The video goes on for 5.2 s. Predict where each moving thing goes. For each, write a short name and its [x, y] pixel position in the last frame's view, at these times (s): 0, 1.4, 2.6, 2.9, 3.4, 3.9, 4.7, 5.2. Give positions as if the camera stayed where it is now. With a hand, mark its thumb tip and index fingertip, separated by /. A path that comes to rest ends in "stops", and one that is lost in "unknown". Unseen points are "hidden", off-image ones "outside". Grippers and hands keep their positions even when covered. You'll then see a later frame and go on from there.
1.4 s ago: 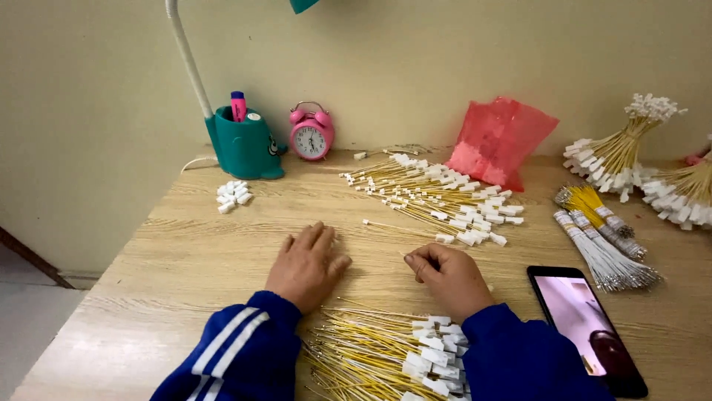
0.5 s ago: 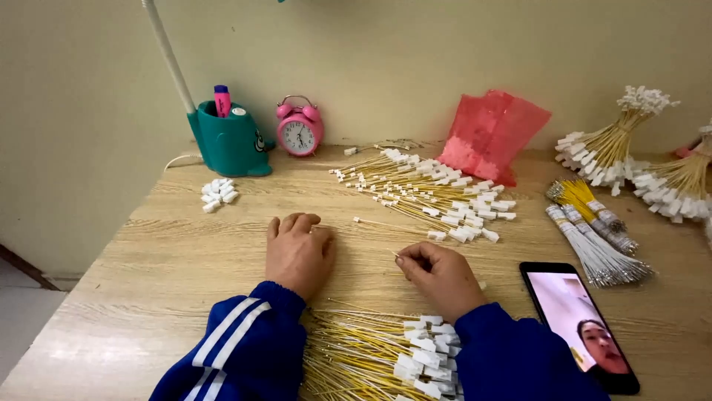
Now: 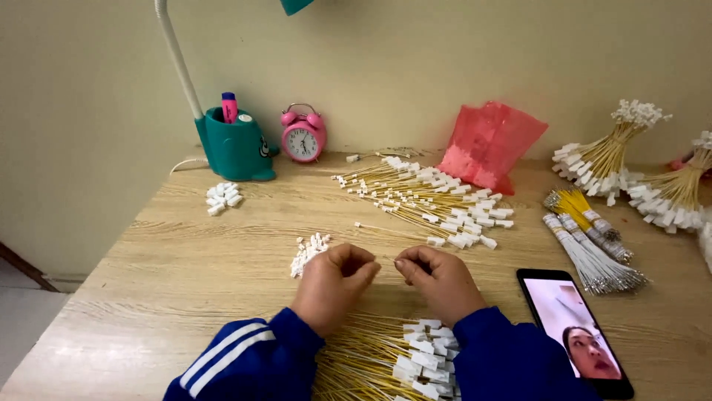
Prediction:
yellow and white wire pair with white plug: [436, 271] [416, 272] [414, 273] [415, 274] [416, 274] [416, 275] [409, 265] [409, 266]
left hand: [377, 266]/[372, 267] [371, 268]/[377, 265] [371, 268]/[370, 257] [371, 270]/[372, 259] [372, 271]/[372, 258] [373, 271]/[373, 258] [367, 257]/[367, 243] [367, 260]/[365, 245]
right hand: [398, 264]/[396, 269] [395, 272]/[393, 275] [393, 269]/[395, 276] [393, 269]/[391, 276] [393, 268]/[393, 274] [391, 270]/[394, 277] [385, 263]/[382, 260] [389, 268]/[389, 270]

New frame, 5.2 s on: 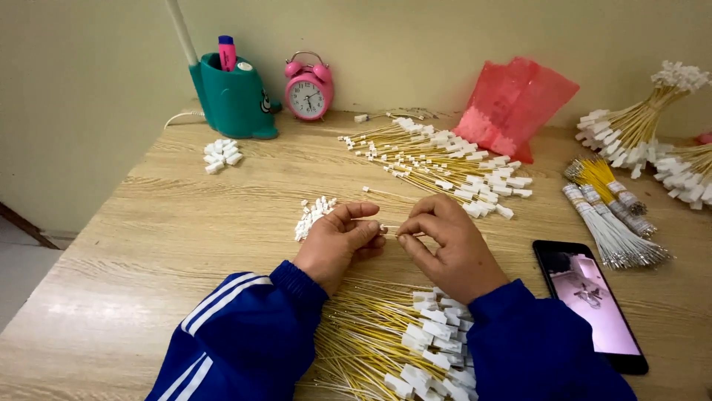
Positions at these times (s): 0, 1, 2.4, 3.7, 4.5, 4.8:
yellow and white wire pair with white plug: [422, 233] [428, 232] [436, 233] [431, 229] [432, 225] [433, 223]

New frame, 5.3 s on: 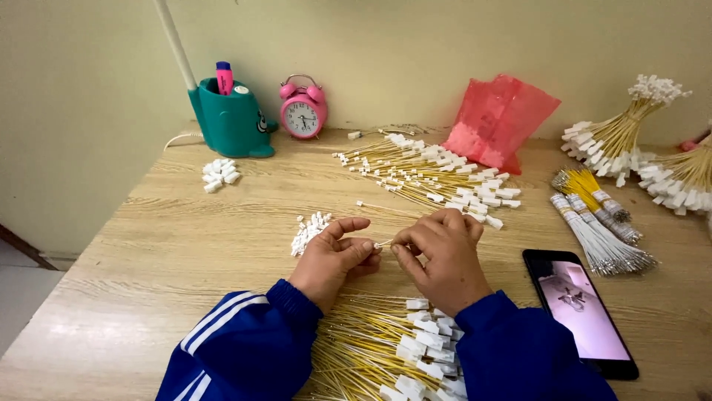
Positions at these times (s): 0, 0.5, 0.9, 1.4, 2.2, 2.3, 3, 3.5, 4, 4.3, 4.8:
yellow and white wire pair with white plug: [425, 236] [427, 238] [426, 238] [427, 241] [426, 245] [425, 245] [392, 233] [397, 230] [399, 234] [397, 230] [403, 217]
small white connector: [376, 245] [379, 246] [375, 246] [376, 247] [377, 250] [377, 249] [343, 229] [346, 231] [350, 233] [348, 228] [362, 204]
left hand: [370, 245]/[366, 223] [371, 246]/[367, 225] [370, 245]/[364, 221] [371, 245]/[365, 221] [372, 248]/[368, 223] [372, 248]/[367, 223] [337, 230]/[344, 221] [343, 234]/[355, 229] [345, 234]/[341, 215] [343, 230]/[347, 218] [358, 270]/[365, 257]
right hand: [398, 246]/[397, 252] [396, 247]/[395, 251] [393, 247]/[393, 250] [392, 249]/[390, 251] [390, 251]/[388, 252] [389, 250]/[387, 251] [416, 243]/[419, 229] [434, 227]/[433, 230] [437, 222]/[438, 224] [432, 233]/[435, 232] [430, 257]/[431, 249]

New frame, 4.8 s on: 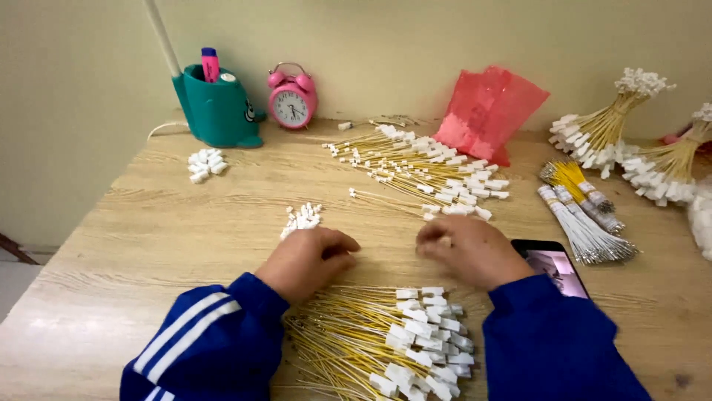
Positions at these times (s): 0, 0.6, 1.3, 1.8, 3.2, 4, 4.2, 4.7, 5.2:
yellow and white wire pair with white plug: hidden [392, 281] [390, 228] [391, 230] [415, 237] [417, 244] [416, 241] [421, 239] [414, 242]
left hand: [349, 260]/[356, 247] [377, 292]/[374, 283] [348, 236]/[350, 220] [352, 240]/[350, 224] [288, 206]/[291, 195] [322, 206]/[317, 205] [321, 207]/[318, 205] [356, 227]/[359, 217] [362, 234]/[367, 226]
right hand: [421, 247]/[422, 238] [429, 284]/[438, 286] [435, 225]/[428, 222] [438, 225]/[432, 222] [383, 228]/[381, 233] [383, 232]/[378, 235] [382, 236]/[377, 235] [389, 230]/[385, 231] [386, 235]/[382, 244]

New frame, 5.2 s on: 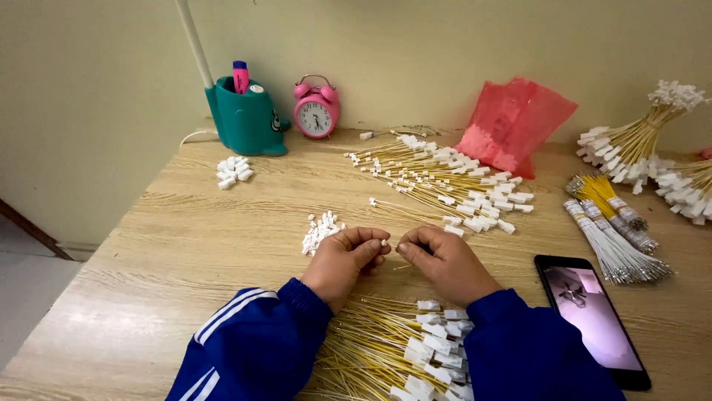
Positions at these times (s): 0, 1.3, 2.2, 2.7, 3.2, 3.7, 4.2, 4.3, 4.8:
yellow and white wire pair with white plug: [432, 253] [432, 252] [432, 246] [422, 238] [427, 238] stops

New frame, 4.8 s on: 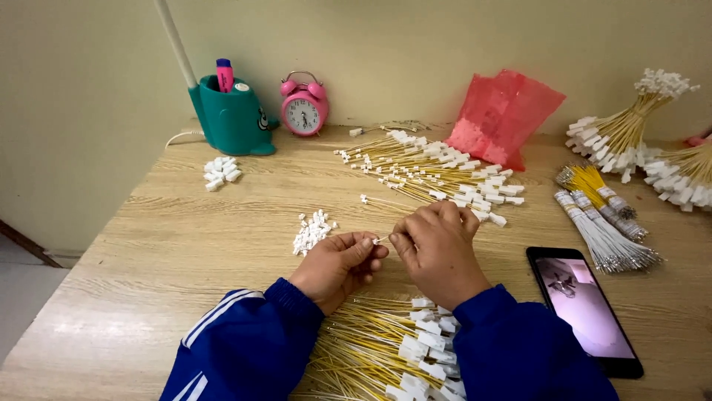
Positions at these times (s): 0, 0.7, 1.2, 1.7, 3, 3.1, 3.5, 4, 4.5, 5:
yellow and white wire pair with white plug: [419, 235] [423, 234] [422, 237] [395, 221] [414, 222] stops
small white connector: [375, 241] [379, 241] [377, 242] [350, 220] [373, 213] stops
yellow and white wire pair with white plug: hidden hidden hidden hidden [401, 267] [400, 264] [395, 243] [392, 244] [395, 239] [411, 261]
left hand: [373, 239]/[379, 240] [375, 241]/[379, 246] [375, 242]/[380, 242] [346, 221]/[348, 219] [361, 262]/[364, 252] [352, 259]/[358, 252] [341, 252]/[349, 244] [339, 243]/[346, 235] [345, 246]/[346, 229] [369, 258]/[371, 238]
right hand: [395, 236]/[399, 242] [395, 238]/[395, 249] [385, 238]/[391, 250] [413, 237]/[413, 229] [411, 276]/[411, 271] [415, 264]/[410, 264] [424, 244]/[421, 243] [426, 246]/[423, 242] [434, 236]/[427, 233] [383, 257]/[379, 258]

